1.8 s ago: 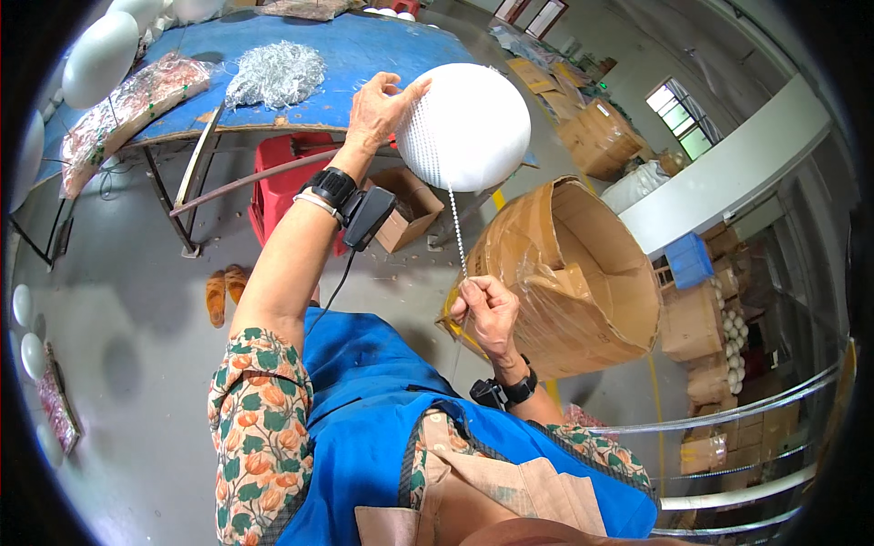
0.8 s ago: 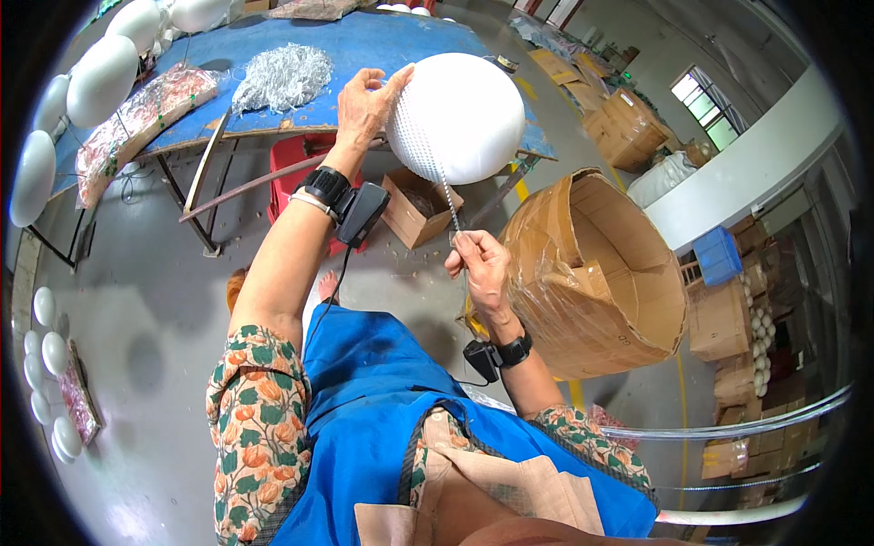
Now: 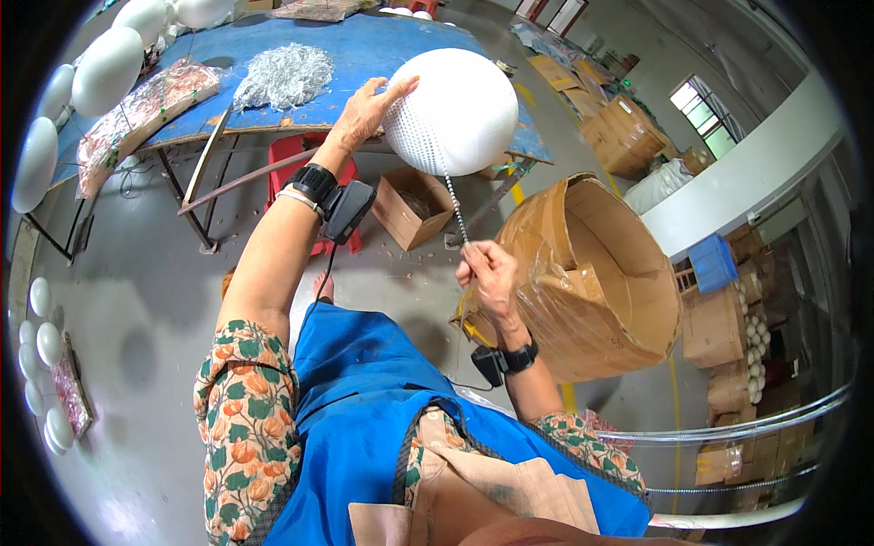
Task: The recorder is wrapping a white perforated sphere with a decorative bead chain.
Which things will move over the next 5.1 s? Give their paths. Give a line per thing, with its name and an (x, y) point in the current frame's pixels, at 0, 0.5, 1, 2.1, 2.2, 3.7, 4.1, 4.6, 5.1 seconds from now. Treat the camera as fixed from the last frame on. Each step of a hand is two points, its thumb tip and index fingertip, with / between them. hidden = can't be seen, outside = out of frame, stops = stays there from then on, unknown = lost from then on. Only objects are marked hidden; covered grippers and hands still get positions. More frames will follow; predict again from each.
white sphere: (451, 112) (441, 117) (442, 117) (450, 123) (450, 124) (456, 134) (458, 138) (463, 146) (467, 137)
silver bead chain: (457, 210) (448, 225) (443, 218) (447, 202) (447, 202) (469, 244) (457, 238) stops
left hand: (416, 107)/(388, 76) (402, 72)/(380, 81) (409, 99)/(395, 88) (425, 113)/(388, 87) (425, 112)/(388, 85) (437, 94)/(401, 78) (441, 90)/(410, 83) (448, 121)/(424, 105) (444, 83)/(407, 71)
right hand: (471, 247)/(463, 252) (469, 287)/(461, 293) (454, 261)/(449, 268) (454, 224)/(445, 231) (453, 223)/(444, 230) (481, 312)/(472, 315) (464, 289)/(455, 298) (457, 277)/(451, 286) (452, 288)/(443, 291)

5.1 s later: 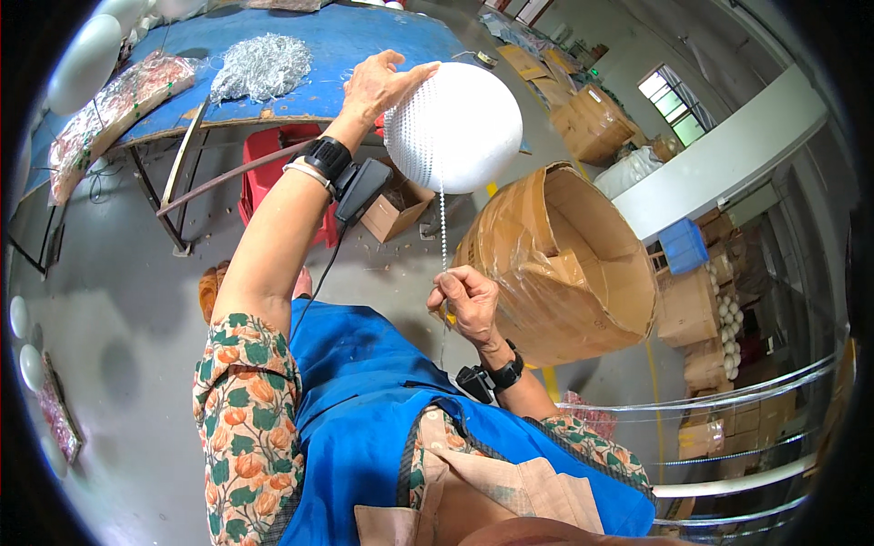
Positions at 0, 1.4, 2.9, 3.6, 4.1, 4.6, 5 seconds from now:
white sphere: (453, 127) (455, 129) (448, 119) (455, 119) (451, 113) (442, 111) (442, 112)
left hand: (434, 72)/(392, 61) (439, 101)/(418, 88) (412, 70)/(394, 68) (425, 63)/(406, 78) (416, 70)/(399, 71) (401, 57)/(378, 74) (395, 51)/(384, 81)
right hand: (447, 278)/(436, 282) (443, 256)/(432, 265) (468, 297)/(460, 302) (458, 284)/(449, 290) (462, 269)/(454, 275) (471, 284)/(461, 288) (460, 266)/(452, 273)

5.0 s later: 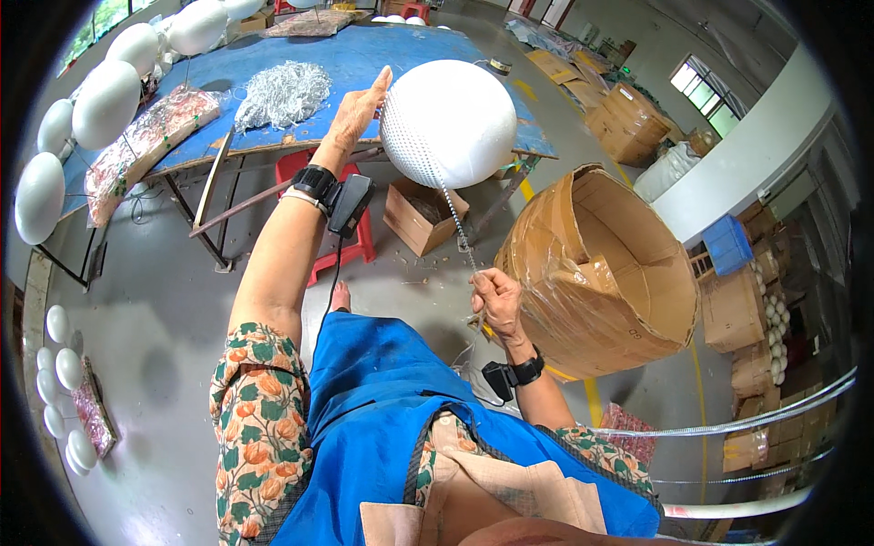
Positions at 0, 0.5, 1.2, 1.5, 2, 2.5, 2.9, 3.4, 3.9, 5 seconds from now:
silver bead chain: (459, 227) (482, 245) (458, 228) (456, 223) (453, 213) (453, 205) (469, 225) (462, 230) (461, 223) (465, 229)
left hand: (391, 72)/(390, 100) (395, 83)/(380, 87) (396, 75)/(384, 94) (382, 67)/(384, 95) (402, 80)/(379, 89) (407, 106)/(384, 91) (407, 77)/(372, 83) (399, 101)/(384, 101) (415, 93)/(390, 96) (418, 94)/(401, 105)
right hand: (477, 276)/(471, 283) (518, 313)/(506, 319) (475, 282)/(468, 288) (471, 266)/(464, 272) (464, 246)/(457, 252) (461, 231)/(454, 238) (488, 272)/(481, 279) (478, 274)/(471, 283) (470, 259)/(463, 267) (476, 267)/(467, 276)

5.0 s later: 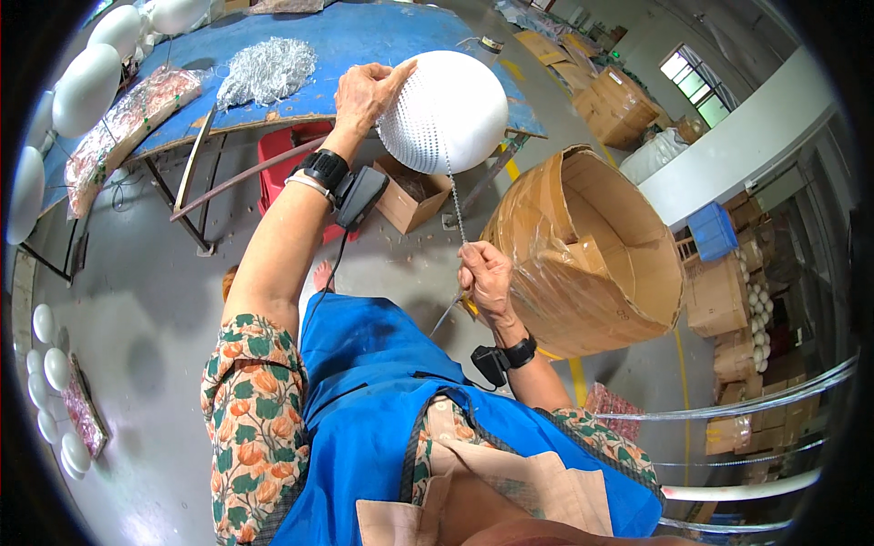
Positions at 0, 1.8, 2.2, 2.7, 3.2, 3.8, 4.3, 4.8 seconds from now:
silver bead chain: (457, 209) (462, 208) (450, 206) (454, 204) (447, 197) (450, 193) (452, 204) (457, 223)
left hand: (413, 69)/(393, 80) (422, 86)/(377, 59) (422, 90)/(397, 76) (432, 99)/(396, 73) (428, 94)/(399, 79) (430, 95)/(384, 63) (420, 91)/(394, 73) (418, 75)/(397, 68)
right hand: (469, 248)/(459, 257) (472, 247)/(464, 255) (455, 233)/(448, 243) (457, 235)/(449, 242) (449, 215)/(441, 222) (450, 212)/(441, 218) (454, 234)/(446, 239) (467, 278)/(459, 282)

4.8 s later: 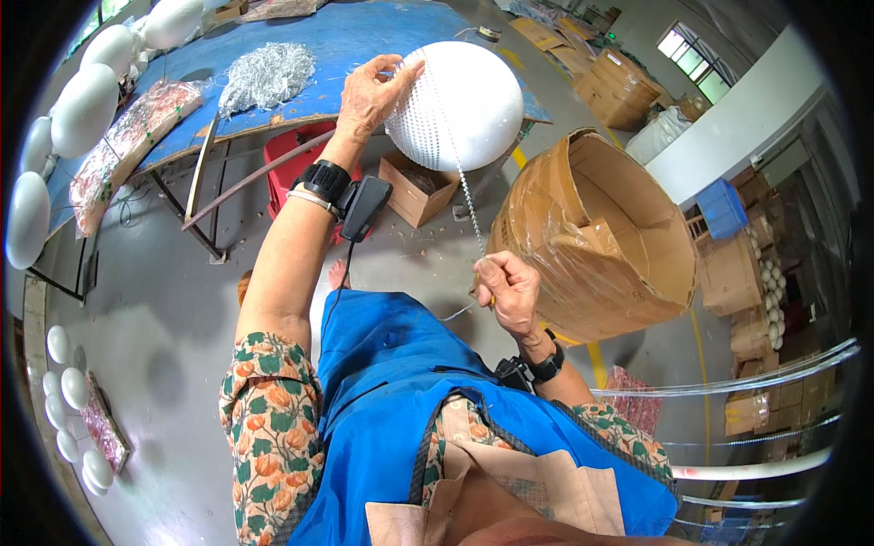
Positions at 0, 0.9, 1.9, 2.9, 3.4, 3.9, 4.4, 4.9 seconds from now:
silver bead chain: (471, 212) (452, 198) (465, 214) (455, 209) (465, 230) (449, 237) (453, 230) (468, 223)
left hand: (420, 67)/(398, 62) (423, 73)/(401, 64) (419, 64)/(398, 59) (404, 74)/(403, 63) (413, 93)/(421, 66) (417, 101)/(415, 65) (414, 98)/(398, 62) (413, 86)/(394, 56)
right hand: (485, 265)/(477, 270) (456, 227)/(448, 235) (476, 269)/(467, 275) (459, 246)/(454, 255) (475, 310)/(470, 311) (457, 334)/(453, 333) (464, 327)/(459, 326) (483, 296)/(474, 302)

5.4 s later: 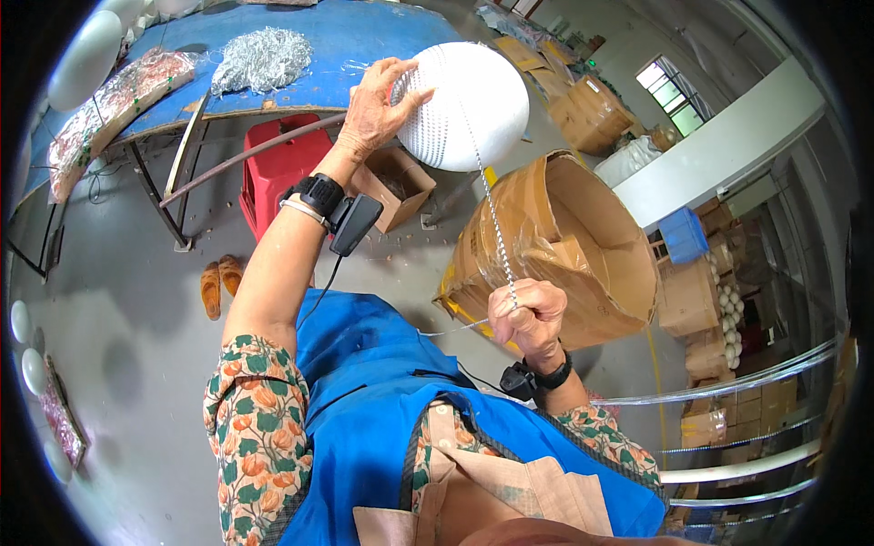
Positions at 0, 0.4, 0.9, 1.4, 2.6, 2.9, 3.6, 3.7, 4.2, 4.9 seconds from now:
silver bead chain: (497, 229) (468, 225) (456, 220) (468, 217) (453, 199) (449, 195) (458, 205) (459, 203) (459, 187) (453, 180)
left hand: (425, 94)/(415, 65) (427, 87)/(411, 64) (418, 84)/(411, 70) (423, 88)/(404, 69) (422, 77)/(405, 60) (429, 89)/(408, 72) (425, 55)/(396, 62) (422, 58)/(397, 76) (416, 59)/(381, 55) (392, 74)/(388, 67)
right hand: (510, 316)/(498, 313) (476, 292)/(465, 294) (462, 274)/(451, 278) (476, 272)/(464, 271) (454, 231)/(444, 236) (452, 222)/(441, 227) (469, 252)/(457, 257) (469, 245)/(458, 250) (471, 218)/(459, 221) (460, 198)/(448, 204)

